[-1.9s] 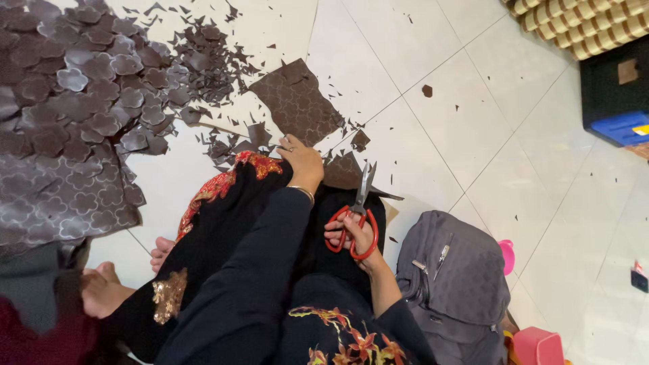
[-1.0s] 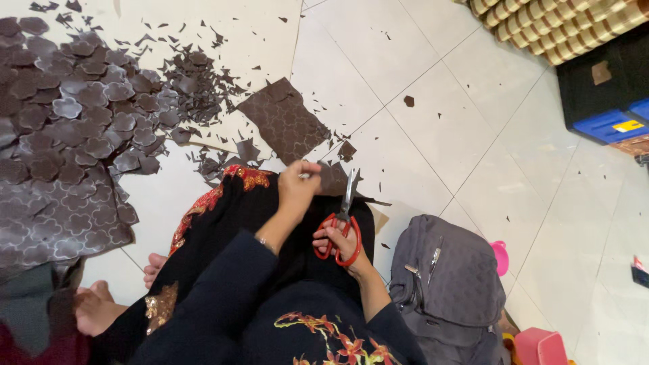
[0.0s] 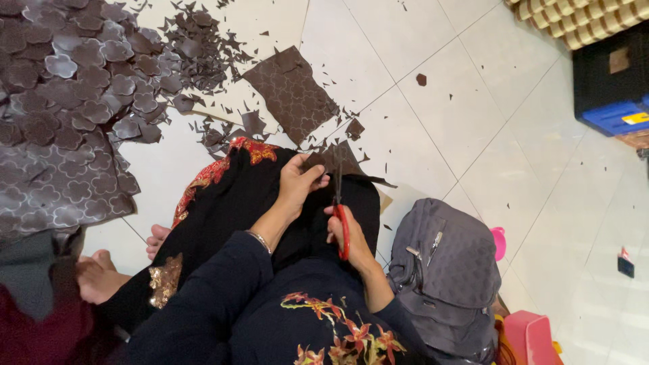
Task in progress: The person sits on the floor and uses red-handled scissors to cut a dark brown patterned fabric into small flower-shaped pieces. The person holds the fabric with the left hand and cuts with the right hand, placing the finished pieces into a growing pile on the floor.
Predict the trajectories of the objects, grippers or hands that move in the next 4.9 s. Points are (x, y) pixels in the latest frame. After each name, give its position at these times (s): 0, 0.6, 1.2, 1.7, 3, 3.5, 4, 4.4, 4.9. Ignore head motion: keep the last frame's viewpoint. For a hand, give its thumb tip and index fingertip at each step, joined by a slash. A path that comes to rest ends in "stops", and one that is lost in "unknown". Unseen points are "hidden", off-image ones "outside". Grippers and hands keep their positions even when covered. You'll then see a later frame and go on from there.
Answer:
red-handled scissors: (340, 206) (311, 215) (321, 231) (315, 231) (314, 227) (292, 230) (293, 207) (291, 190) (288, 183)
small dark brown fabric piece: (321, 163) (296, 172) (309, 187) (300, 188) (298, 186) (280, 185) (265, 165) (268, 147) (270, 140)
left hand: (321, 168)/(320, 161) (299, 180)/(295, 172) (312, 196)/(308, 186) (303, 195)/(299, 187) (301, 194)/(297, 184) (283, 193)/(280, 186) (264, 171)/(265, 167) (271, 155)/(271, 150) (275, 148)/(274, 142)
right hand: (332, 219)/(328, 212) (303, 230)/(298, 221) (323, 249)/(309, 235) (319, 250)/(305, 239) (316, 238)/(306, 241) (296, 246)/(282, 244) (289, 220)/(282, 216) (280, 204)/(280, 199) (283, 198)/(278, 193)

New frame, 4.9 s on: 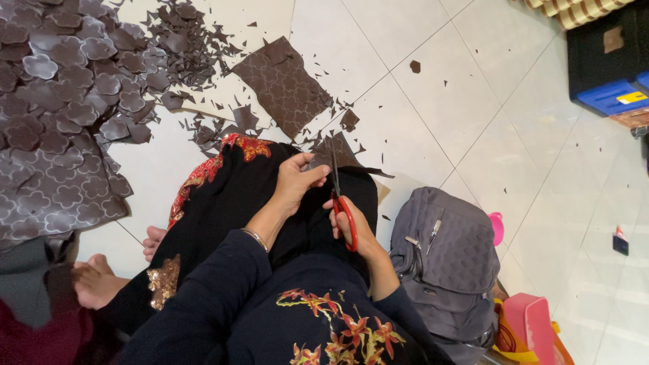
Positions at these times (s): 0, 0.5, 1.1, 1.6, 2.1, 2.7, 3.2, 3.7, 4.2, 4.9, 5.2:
red-handled scissors: (339, 199) (337, 199) (331, 195) (332, 203) (326, 205) (317, 196) (322, 194) (319, 194) (322, 193) (303, 166) (297, 162)
small dark brown fabric piece: (321, 160) (320, 160) (312, 158) (312, 166) (309, 167) (292, 155) (289, 151) (287, 153) (286, 150) (276, 124) (271, 119)
left hand: (327, 167)/(324, 162) (325, 167)/(323, 160) (318, 164)/(317, 157) (319, 172)/(317, 164) (316, 174)/(314, 166) (299, 163)/(298, 154) (294, 158)/(294, 150) (293, 154)/(293, 152) (292, 154)/(292, 142) (282, 134)/(277, 109) (276, 130)/(269, 100)
right hand: (339, 214)/(327, 206) (342, 214)/(324, 207) (337, 209)/(319, 203) (339, 215)/(323, 214) (334, 220)/(315, 217) (322, 207)/(313, 212) (328, 208)/(322, 212) (325, 210)/(317, 211) (326, 209)/(323, 212) (306, 180)/(296, 181) (301, 175)/(288, 177)

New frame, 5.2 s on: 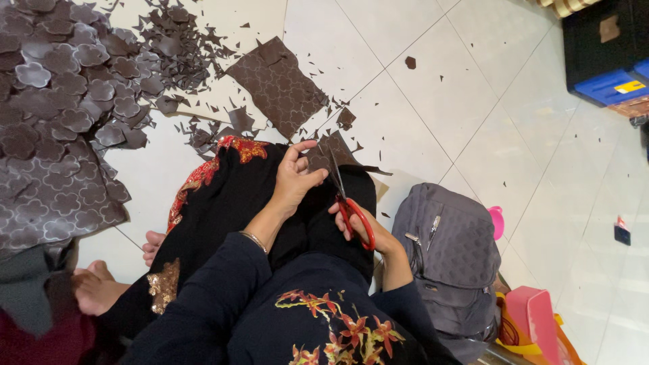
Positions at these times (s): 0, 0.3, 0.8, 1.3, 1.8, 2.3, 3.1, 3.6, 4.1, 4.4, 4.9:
red-handled scissors: (344, 200) (342, 199) (346, 203) (347, 205) (347, 202) (356, 198) (351, 174) (350, 174) (346, 175) stops
left hand: (325, 172)/(315, 144) (325, 174)/(312, 139) (330, 178)/(314, 140) (333, 178)/(324, 148) (326, 176)/(318, 146) (322, 170)/(316, 143) (326, 150)/(324, 155) (328, 150)/(325, 154) (325, 150)/(323, 154) (326, 149)/(324, 152) (323, 154)/(321, 156)
right hand: (352, 214)/(334, 211) (349, 210)/(332, 210) (359, 216)/(338, 219) (360, 217)/(341, 219) (362, 214)/(345, 220) (366, 204)/(357, 218) (353, 186)/(339, 183) (355, 184)/(336, 185) (355, 183)/(336, 190) (358, 184)/(341, 194) (360, 188)/(330, 193)

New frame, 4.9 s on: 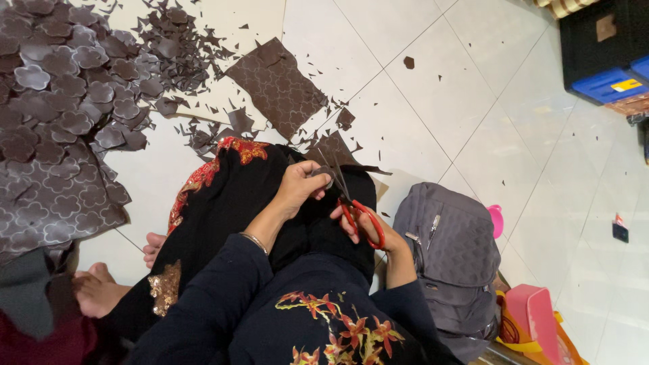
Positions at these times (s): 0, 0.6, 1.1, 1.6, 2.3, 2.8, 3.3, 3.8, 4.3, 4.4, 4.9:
red-handled scissors: (350, 203) (347, 207) (353, 202) (364, 203) (365, 191) (356, 198) (360, 198) (362, 199) (370, 200) (372, 201) (375, 181)
small dark brown fabric piece: (322, 176) (320, 180) (324, 177) (334, 179) (328, 163) (333, 168) (337, 171) (335, 173) (339, 174) (339, 175) (340, 150)
left hand: (328, 176)/(325, 178) (325, 179)/(322, 182) (328, 177)/(324, 179) (337, 180)/(332, 182) (333, 167)/(333, 162) (339, 169)/(337, 171) (342, 173)/(339, 174) (341, 174)/(339, 176) (345, 176)/(344, 177) (346, 178)/(344, 179) (333, 141)/(343, 147)
right hand: (365, 214)/(335, 215) (368, 217)/(334, 224) (377, 212)/(343, 223) (387, 213)/(360, 227) (373, 201)/(349, 200) (358, 209)/(342, 204) (370, 210)/(347, 210) (374, 213)/(349, 214) (388, 209)/(362, 221) (389, 209)/(366, 222) (399, 177)/(357, 197)

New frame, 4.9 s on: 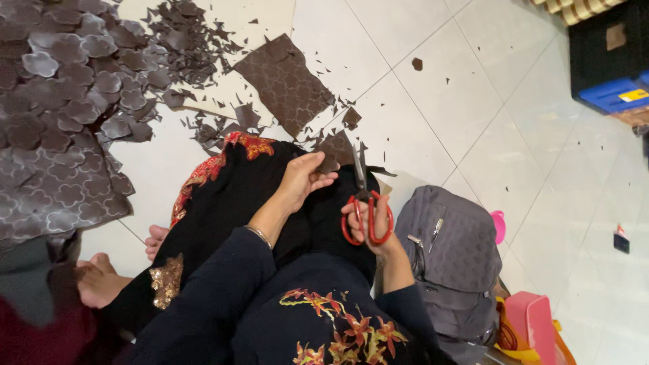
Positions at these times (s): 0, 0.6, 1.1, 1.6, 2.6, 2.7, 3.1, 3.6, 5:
red-handled scissors: (364, 197) (356, 177) (357, 180) (363, 187) (354, 187) stops
small dark brown fabric piece: (328, 163) (324, 153) (337, 163) (346, 187) (338, 153) stops
left hand: (320, 153)/(331, 159) (325, 149)/(325, 143) (333, 156)/(331, 152) (348, 183)/(353, 173) (339, 156)/(336, 151) stops
right hand: (389, 194)/(344, 212) (377, 172)/(339, 194) (367, 174)/(340, 195) (350, 196)/(349, 202) (359, 194)/(337, 196) (358, 197)/(336, 198) (360, 199)/(337, 197) (363, 201)/(337, 197) (370, 201)/(339, 201)

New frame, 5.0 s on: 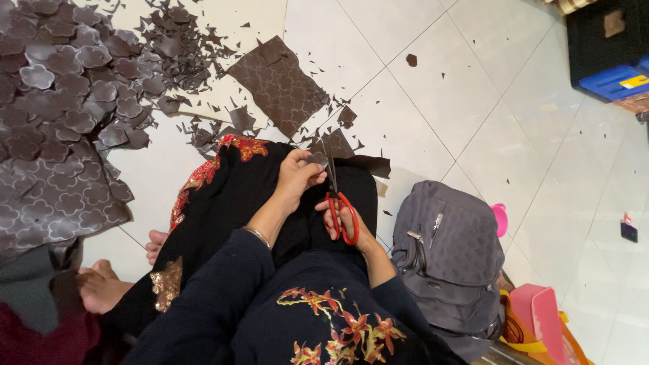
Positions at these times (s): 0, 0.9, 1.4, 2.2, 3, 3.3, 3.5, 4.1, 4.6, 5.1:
red-handled scissors: (336, 196) (341, 199) (350, 189) (342, 177) (338, 180) (339, 183) (340, 182) (338, 179) (346, 176) (346, 173)
left hand: (319, 165)/(313, 156) (319, 169)/(315, 159) (319, 162)/(320, 156) (305, 135)/(298, 117) (247, 111)/(247, 76) (284, 119)/(283, 103) (288, 116)/(283, 107) (251, 119)/(250, 112) (281, 86)/(276, 83) (300, 96)/(279, 88)
right hand: (347, 208)/(319, 208) (360, 213)/(330, 217) (374, 195)/(333, 207) (359, 180)/(329, 195) (338, 189)/(318, 201) (338, 191)/(322, 206) (339, 189)/(323, 206) (343, 186)/(323, 199) (349, 178)/(331, 192) (350, 177)/(331, 190)

